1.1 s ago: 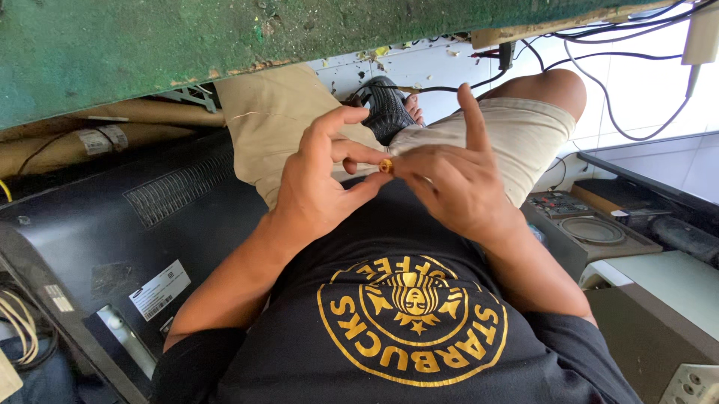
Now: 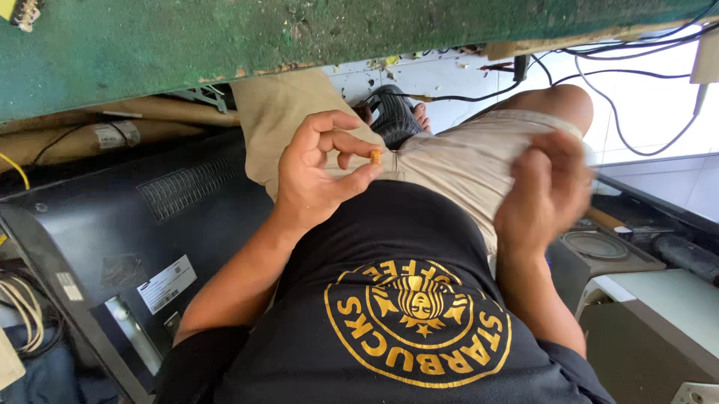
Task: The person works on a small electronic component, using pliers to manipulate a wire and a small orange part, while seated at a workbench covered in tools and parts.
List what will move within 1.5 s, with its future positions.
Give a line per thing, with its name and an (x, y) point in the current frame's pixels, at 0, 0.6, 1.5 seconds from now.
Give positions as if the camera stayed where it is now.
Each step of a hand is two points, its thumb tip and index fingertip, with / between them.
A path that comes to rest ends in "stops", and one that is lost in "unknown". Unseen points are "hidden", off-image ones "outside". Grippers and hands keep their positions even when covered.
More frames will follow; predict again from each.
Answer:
small orange coil component: (375, 156) (391, 174) (397, 173)
left hand: (386, 173)/(359, 124) (398, 189)/(375, 135) (403, 187)/(380, 130)
right hand: (528, 149)/(538, 138) (413, 181)/(408, 176) (423, 173)/(422, 169)

